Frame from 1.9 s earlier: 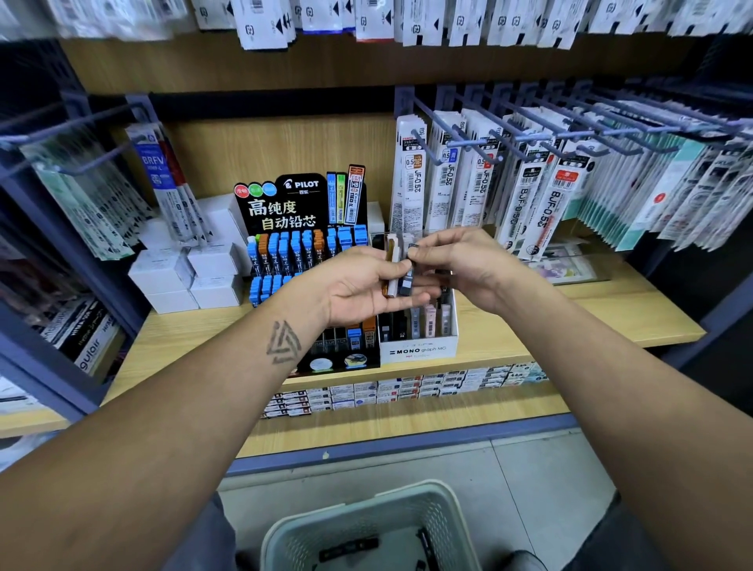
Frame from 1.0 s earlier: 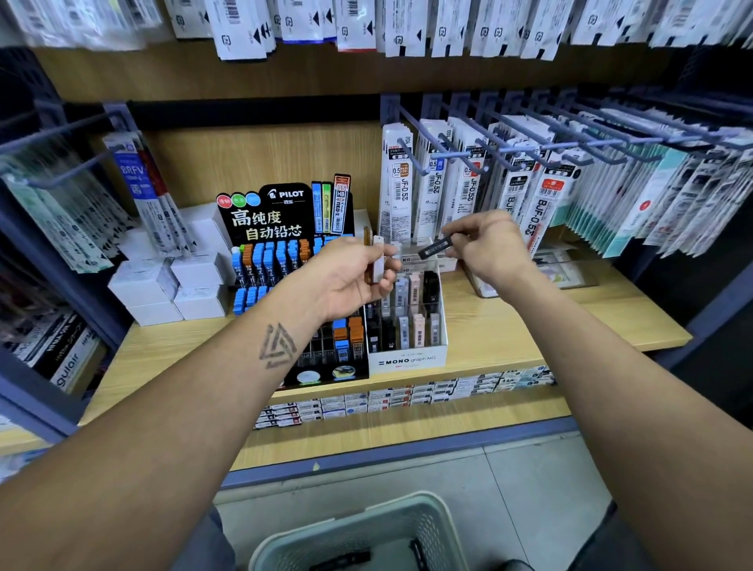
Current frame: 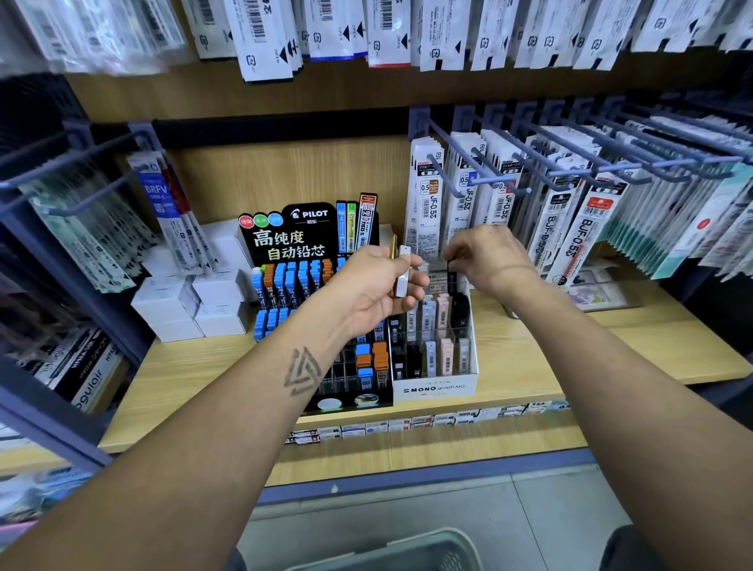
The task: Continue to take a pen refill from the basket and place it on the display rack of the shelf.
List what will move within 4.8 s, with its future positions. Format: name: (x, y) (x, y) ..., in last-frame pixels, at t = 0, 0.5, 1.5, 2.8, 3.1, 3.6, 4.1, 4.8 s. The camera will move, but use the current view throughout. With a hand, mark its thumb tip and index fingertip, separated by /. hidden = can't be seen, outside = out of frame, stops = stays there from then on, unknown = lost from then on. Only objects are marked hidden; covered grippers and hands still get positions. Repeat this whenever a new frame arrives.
white lead refill case: (402, 271) (406, 273) (416, 280) (433, 350) (430, 358) stops
orange-capped lead refill tube: (394, 248) (396, 249) (399, 252) (410, 263) (411, 263) (420, 276) (419, 271) (335, 290)
left hand: (406, 260)/(419, 267) (407, 267)/(419, 269) (405, 284)/(414, 270) (416, 297)/(425, 292) (416, 297)/(424, 293) (420, 312)/(434, 306) (416, 297)/(425, 308) (301, 290)/(286, 264)
right hand: (455, 263)/(444, 257) (455, 257)/(447, 253) (431, 306)/(426, 283) (431, 347)/(424, 340) (445, 322)/(443, 312) (466, 346)/(459, 342) (416, 283)/(417, 278) (320, 300)/(318, 278)

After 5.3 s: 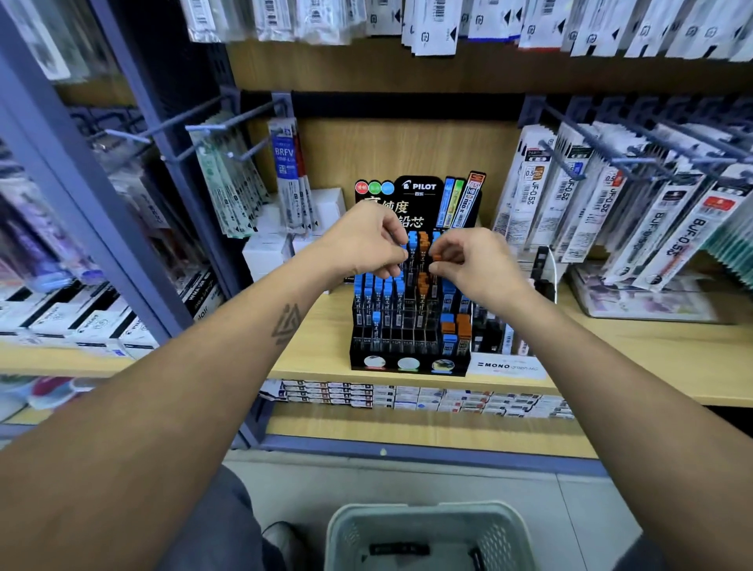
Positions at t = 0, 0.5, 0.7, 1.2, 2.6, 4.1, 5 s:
left hand: (395, 256)/(398, 249) (392, 264)/(399, 259) (397, 285)/(412, 298) outside outside/(391, 545) outside (473, 454)/(473, 462)
right hand: (429, 267)/(430, 257) (430, 266)/(430, 258) (445, 273)/(438, 275) outside outside/(463, 556) outside (444, 486)/(456, 485)

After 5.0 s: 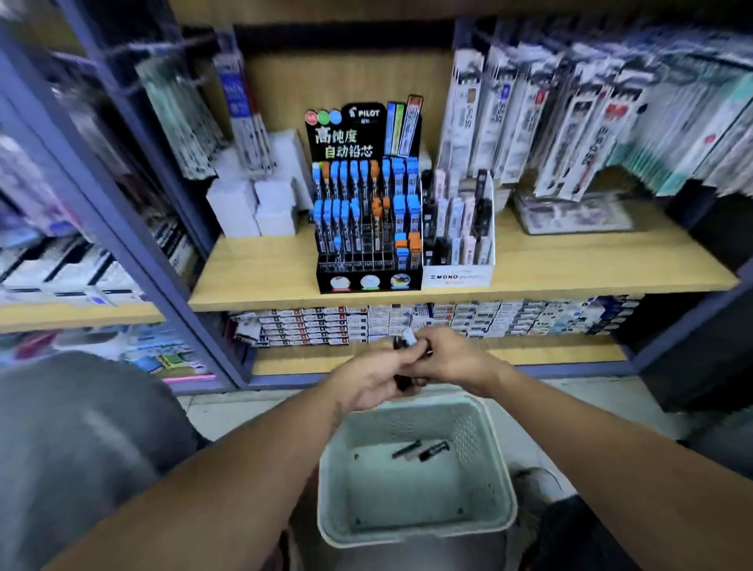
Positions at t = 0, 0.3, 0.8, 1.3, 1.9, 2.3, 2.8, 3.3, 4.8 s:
pale blue lead refill case: (408, 338) (426, 243) (481, 157) (473, 175) (475, 209) (466, 228) (455, 245) stops
black lead refill case: (404, 374) (401, 279) (426, 187) (428, 186) (434, 180) (432, 182) (431, 186) (437, 199) (478, 185)
dark lead refill cases: hidden (401, 242) (407, 167) (405, 161) (417, 156) (415, 157) (413, 162) (426, 170) (419, 154)
left hand: (427, 342)/(427, 349) (425, 250)/(426, 258) (445, 167)/(439, 179) (445, 164)/(431, 179) (449, 163)/(441, 172) (447, 164)/(439, 174) (445, 167)/(433, 181) (445, 174)/(433, 189) (429, 162)/(434, 170)
right hand: (404, 369)/(412, 365) (425, 268)/(413, 261) (468, 157)/(466, 163) (467, 178)/(464, 160) (488, 202)/(475, 202) (469, 225)/(466, 218) (462, 236)/(451, 231) (443, 191)/(444, 187) (492, 164)/(491, 158)

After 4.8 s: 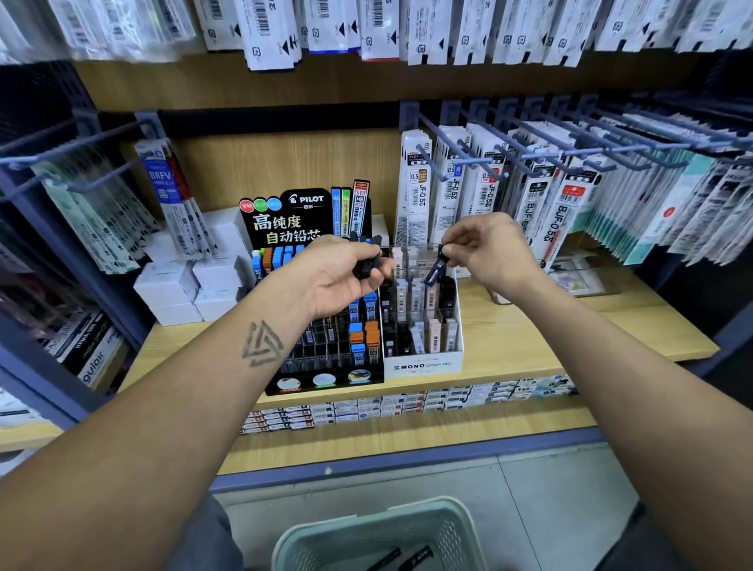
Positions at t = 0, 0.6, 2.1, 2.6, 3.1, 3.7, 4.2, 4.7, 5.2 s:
black lead refill case: (362, 268) (388, 267) (441, 247) (451, 233) (442, 256) (443, 264) (439, 272) (442, 269) (442, 265)
dark lead refill cases: (368, 244) (403, 247) (399, 259) (393, 256) (386, 253) (384, 255) (384, 255) (382, 254) (389, 261)
left hand: (379, 252)/(386, 259) (403, 260)/(405, 257) (412, 269)/(417, 265) (407, 267)/(409, 262) (400, 266)/(390, 249) (398, 266)/(376, 242) (402, 268)/(385, 240) (400, 265)/(378, 235) (400, 275)/(398, 258)
right hand: (449, 247)/(447, 243) (453, 242)/(443, 239) (449, 246)/(435, 233) (449, 232)/(435, 216) (445, 249)/(431, 237) (443, 251)/(429, 244) (445, 265)/(420, 254) (451, 255)/(433, 246) (434, 244)/(419, 237)

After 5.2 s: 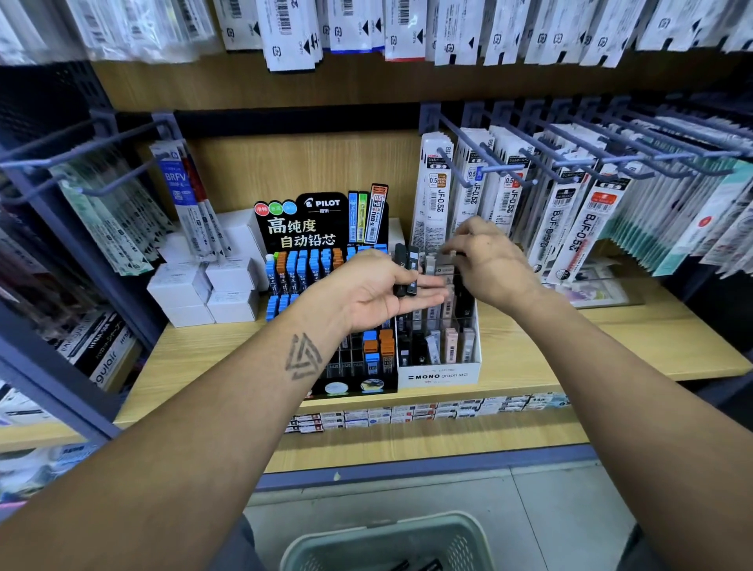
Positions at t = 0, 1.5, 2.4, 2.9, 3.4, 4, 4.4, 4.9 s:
dark lead refill cases: (406, 268) (431, 260) (452, 241) (444, 240) (444, 252) (444, 267) (444, 264) (444, 271)
left hand: (417, 284)/(416, 265) (427, 293)/(441, 294) (418, 269)/(423, 243) (432, 262)/(436, 247) (435, 292)/(434, 246) (426, 297)/(430, 249) (422, 294)/(431, 246) (421, 291)/(431, 248)
right hand: (452, 251)/(436, 243) (441, 239)/(426, 245) (448, 241)/(449, 234) (443, 245)/(440, 235) (441, 253)/(439, 245) (438, 252)/(439, 247) (438, 245)/(439, 237) (434, 258)/(433, 250)

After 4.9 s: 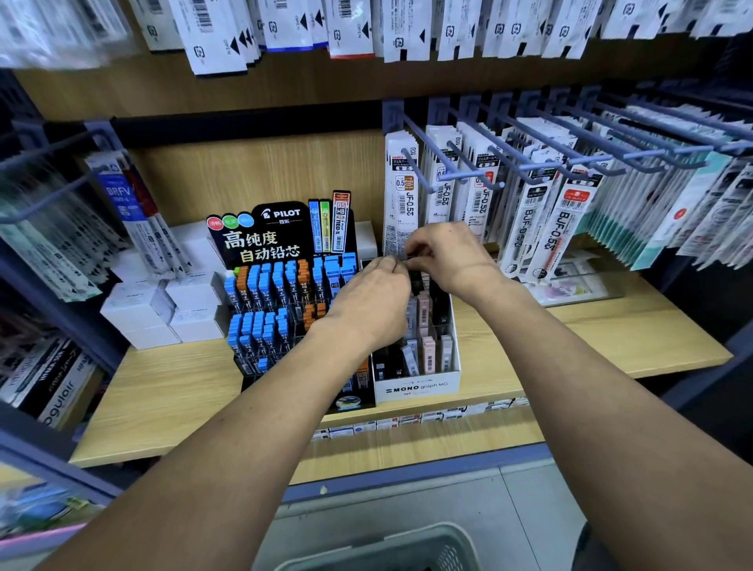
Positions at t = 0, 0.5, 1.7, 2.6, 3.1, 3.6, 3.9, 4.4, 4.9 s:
grey lead refill case: hidden hidden outside hidden hidden (394, 528) (414, 422) (449, 342) (450, 356)
black lead refill case: hidden hidden outside outside outside (383, 550) (391, 426) (403, 364) (414, 314)
left hand: (393, 301)/(402, 253) (393, 300)/(401, 254) outside outside/(393, 570) outside (388, 543)/(397, 535) (394, 427)/(402, 438) (397, 335)/(402, 308) (415, 326)/(422, 319)
right hand: (407, 264)/(406, 255) (406, 262)/(406, 257) outside outside/(409, 570) outside (387, 563)/(383, 551) (411, 436)/(406, 400) (448, 324)/(446, 315) (444, 344)/(445, 335)

